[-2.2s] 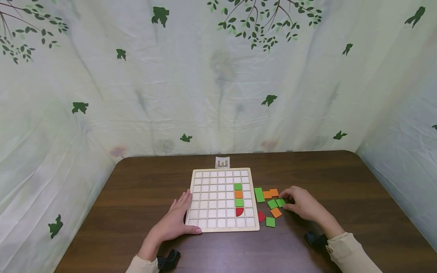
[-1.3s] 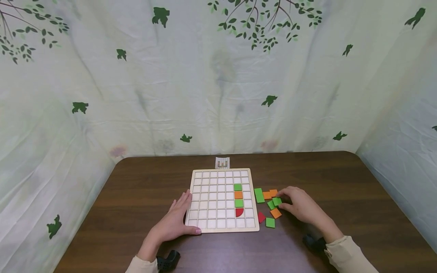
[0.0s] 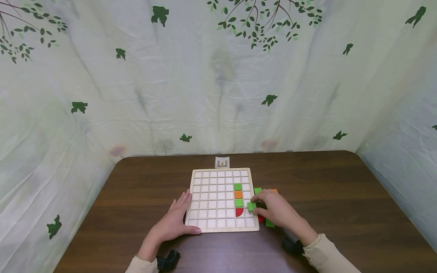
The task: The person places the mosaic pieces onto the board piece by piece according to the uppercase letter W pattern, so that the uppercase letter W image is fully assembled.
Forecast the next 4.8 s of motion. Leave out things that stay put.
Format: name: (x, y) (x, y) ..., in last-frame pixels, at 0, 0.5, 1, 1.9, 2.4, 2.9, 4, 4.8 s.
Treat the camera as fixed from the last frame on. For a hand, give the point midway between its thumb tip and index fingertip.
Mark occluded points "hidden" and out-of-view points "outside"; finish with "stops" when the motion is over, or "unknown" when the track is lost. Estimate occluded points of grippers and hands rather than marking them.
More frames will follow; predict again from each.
green square tile: (252, 206) (245, 207) (238, 208) (232, 211) stops
right hand: (246, 208) (239, 209) (233, 210) (226, 212) (224, 213) (224, 214) (238, 206) (256, 200)

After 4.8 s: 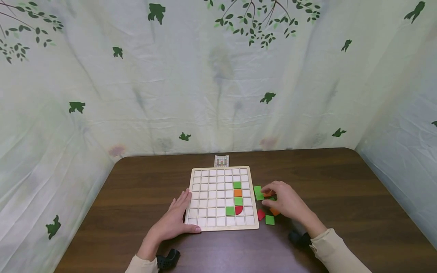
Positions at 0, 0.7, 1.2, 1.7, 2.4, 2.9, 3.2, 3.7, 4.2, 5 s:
orange square tile: (273, 190) (273, 190) (273, 190) (273, 190) (274, 190) (271, 189) (266, 191) (257, 194) (250, 198) (238, 204)
right hand: (255, 198) (261, 193) (265, 191) (268, 192) (268, 191) (265, 190) (259, 192) (251, 196) (243, 200) (232, 205)

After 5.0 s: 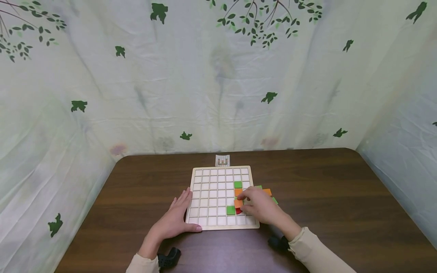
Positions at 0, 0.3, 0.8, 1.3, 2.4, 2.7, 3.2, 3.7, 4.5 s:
orange square tile: (239, 203) (234, 205) (228, 207) (225, 209) stops
right hand: (233, 204) (228, 206) (223, 208) (219, 209) (216, 210) (217, 208) (229, 201) (241, 193) (252, 183)

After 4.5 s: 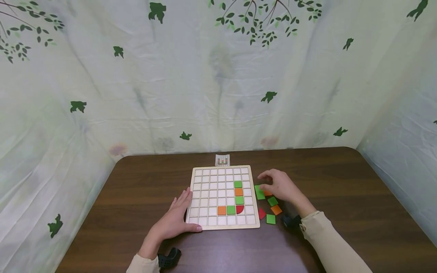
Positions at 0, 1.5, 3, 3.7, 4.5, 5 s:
green square tile: (258, 188) (259, 184) (251, 184) (240, 191) (228, 197) (224, 199)
right hand: (252, 183) (252, 185) (243, 186) (233, 192) (220, 198) (216, 200)

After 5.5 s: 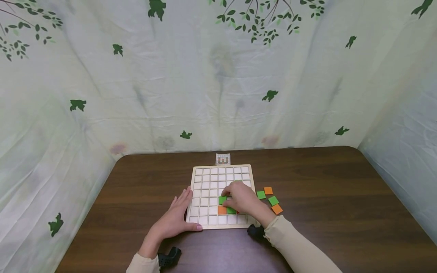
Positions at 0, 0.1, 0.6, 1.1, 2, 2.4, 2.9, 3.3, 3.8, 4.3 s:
right hand: (215, 200) (215, 201) (214, 200) (217, 197) (247, 187) (258, 187) (263, 188) stops

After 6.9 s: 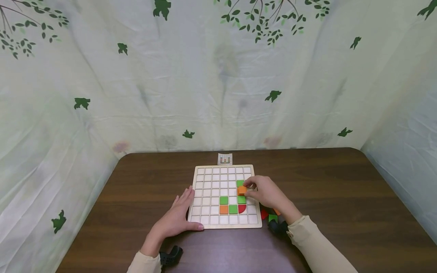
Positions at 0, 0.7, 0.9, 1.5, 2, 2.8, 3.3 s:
orange square tile: (242, 190) (234, 189) (232, 189) (228, 189) (225, 191) stops
right hand: (238, 191) (228, 190) (226, 190) (222, 190) (219, 191) (217, 192) (222, 188)

